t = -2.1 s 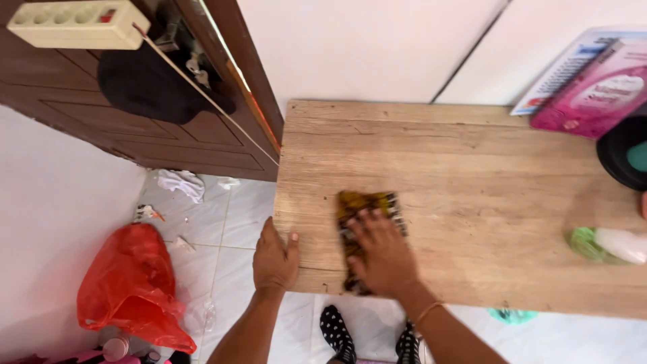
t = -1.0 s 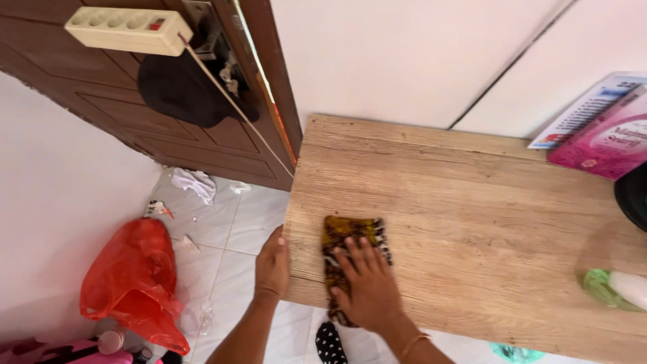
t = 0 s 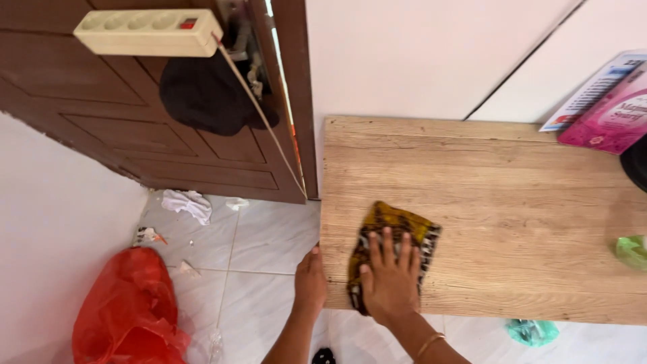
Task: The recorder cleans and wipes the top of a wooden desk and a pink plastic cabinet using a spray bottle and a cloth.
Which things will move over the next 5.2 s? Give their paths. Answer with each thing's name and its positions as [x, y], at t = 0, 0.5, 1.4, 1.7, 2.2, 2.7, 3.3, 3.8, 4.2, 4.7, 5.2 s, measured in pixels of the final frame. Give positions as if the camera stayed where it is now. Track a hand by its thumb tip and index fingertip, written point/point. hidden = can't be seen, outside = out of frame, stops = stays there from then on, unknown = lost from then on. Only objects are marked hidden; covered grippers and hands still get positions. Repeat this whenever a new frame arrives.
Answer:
yellow-brown animal-print cloth: [392, 251] [355, 249] [427, 230] [347, 226] [534, 211] [441, 186] [416, 178] [561, 189] [373, 149] [418, 141] [476, 142]
left hand: [314, 246]/[324, 243] [316, 246]/[334, 251] [314, 245]/[317, 247] [309, 246]/[313, 250] [324, 223]/[324, 221] [322, 219]/[325, 217] [324, 222]/[326, 222] [324, 206]/[325, 213] stops
right hand: [365, 265]/[375, 232] [329, 271]/[339, 234] [393, 234]/[418, 209] [331, 246]/[331, 210] [513, 222]/[523, 192] [410, 187]/[432, 164] [398, 192]/[401, 161] [524, 177]/[556, 167] [343, 155]/[362, 130] [414, 156]/[409, 130] [447, 141]/[470, 125]

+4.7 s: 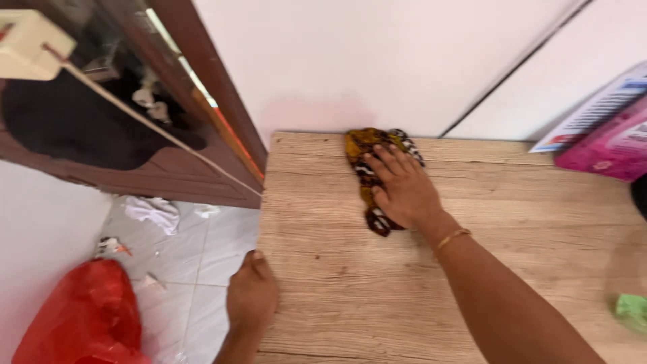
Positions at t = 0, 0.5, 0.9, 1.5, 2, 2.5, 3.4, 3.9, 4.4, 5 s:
yellow-brown animal-print cloth: [380, 170] [451, 171] [281, 164] [416, 176] [495, 184] [290, 184] [514, 209] [320, 198] [448, 218] [431, 228]
left hand: [258, 253]/[264, 259] [258, 253]/[266, 261] [258, 254]/[267, 262] [261, 253]/[265, 257] [259, 253]/[265, 260] [260, 254]/[268, 261] [261, 251]/[267, 258] [260, 252]/[268, 261] [262, 251]/[266, 255] [257, 247]/[271, 247]
right hand: [374, 188]/[370, 155] [416, 169]/[446, 148] [250, 172]/[268, 140] [386, 200]/[402, 160] [453, 187]/[488, 163] [264, 208]/[264, 173] [478, 210]/[506, 185] [286, 223]/[298, 183] [434, 246]/[434, 203] [392, 239]/[413, 202]

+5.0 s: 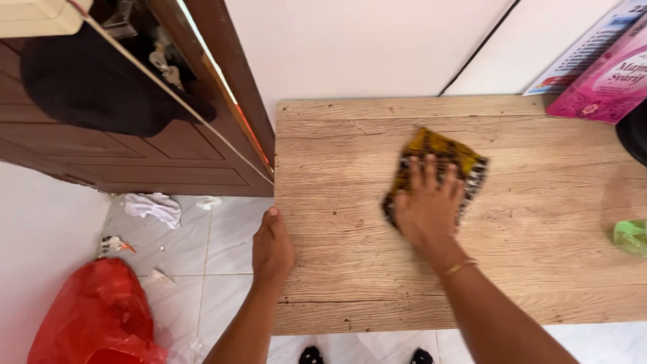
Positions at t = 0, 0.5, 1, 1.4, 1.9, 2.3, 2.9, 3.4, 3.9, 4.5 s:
yellow-brown animal-print cloth: [437, 177] [359, 226] [562, 263] [374, 280] [428, 295] [606, 314] outside outside outside outside
left hand: [272, 208]/[283, 212] [281, 211]/[271, 195] [287, 226]/[275, 202] [267, 300]/[267, 275] [285, 292]/[268, 267] [378, 287]/[349, 244] outside outside outside outside
right hand: [401, 191]/[418, 155] [352, 265]/[340, 222] [517, 279]/[538, 243] [332, 312]/[346, 262] [418, 338]/[412, 287] [579, 331]/[595, 301] outside outside outside unknown

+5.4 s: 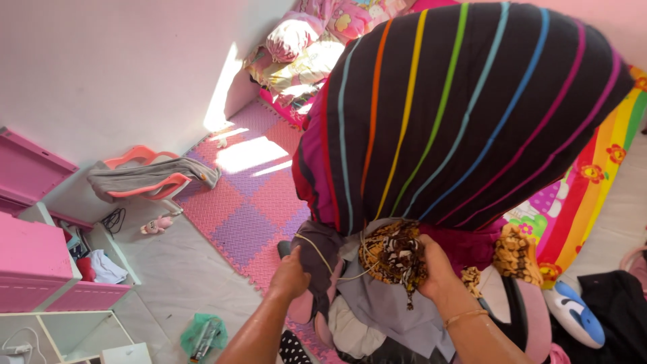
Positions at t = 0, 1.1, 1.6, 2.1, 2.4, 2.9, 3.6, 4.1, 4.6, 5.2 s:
yellow-brown animal-print cloth: [399, 258] outside outside outside outside outside outside outside outside outside
left hand: [307, 274]/[296, 248] outside outside outside outside outside outside outside outside outside
right hand: [414, 237]/[400, 239] outside outside outside outside outside outside outside outside outside

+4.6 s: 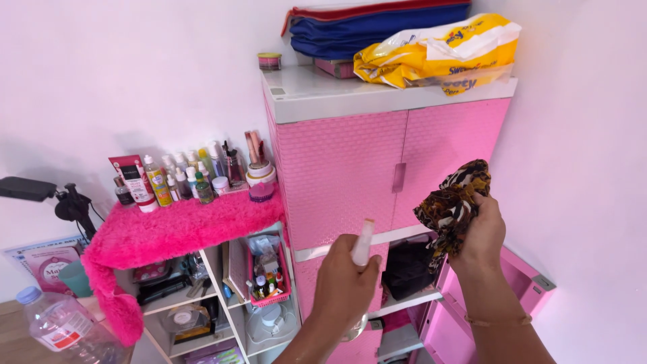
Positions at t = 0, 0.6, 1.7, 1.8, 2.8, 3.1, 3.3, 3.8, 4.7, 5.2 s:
yellow-brown animal-print cloth: [453, 209] [418, 217] [363, 96] [358, 105] [316, 91] [317, 105] [389, 136] [345, 197] [338, 185] [335, 134]
clear spray bottle with green liquid: [355, 293] [292, 293] [187, 142] [172, 140] [185, 101] [259, 40] [296, 41] [301, 47] [295, 51] [295, 51]
left hand: [379, 258]/[361, 248] [309, 251]/[296, 243] [237, 92]/[248, 85] [224, 93]/[238, 83] [219, 46]/[223, 57] outside outside [313, 50]/[275, 21] [269, 96]/[271, 95] [263, 98]/[272, 94]
right hand: [480, 194]/[461, 182] [440, 204]/[421, 196] [349, 84]/[350, 88] [333, 85]/[339, 100] [285, 84]/[296, 80] [302, 122]/[295, 94] [366, 153]/[381, 124] [316, 202]/[339, 186] [314, 194]/[324, 174] [303, 156]/[315, 126]

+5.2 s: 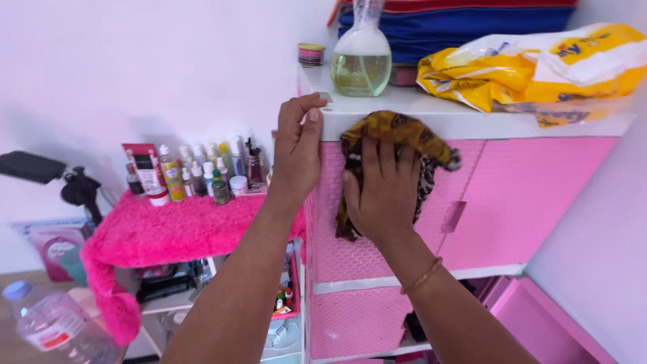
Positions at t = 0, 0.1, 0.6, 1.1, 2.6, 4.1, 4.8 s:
yellow-brown animal-print cloth: [392, 162] [380, 188] [381, 162] [359, 232] [480, 160] [423, 166] [429, 216]
left hand: [314, 110]/[324, 104] [310, 110]/[324, 103] [293, 109]/[323, 102] [289, 112]/[324, 102] [317, 130]/[313, 102] [321, 130]/[316, 101] [319, 135]/[314, 102]
right hand: [347, 183]/[368, 148] [343, 205]/[351, 172] [346, 190]/[348, 162] [335, 247]/[341, 226] [446, 173]/[473, 135] [380, 178]/[401, 155] [394, 221]/[427, 203]

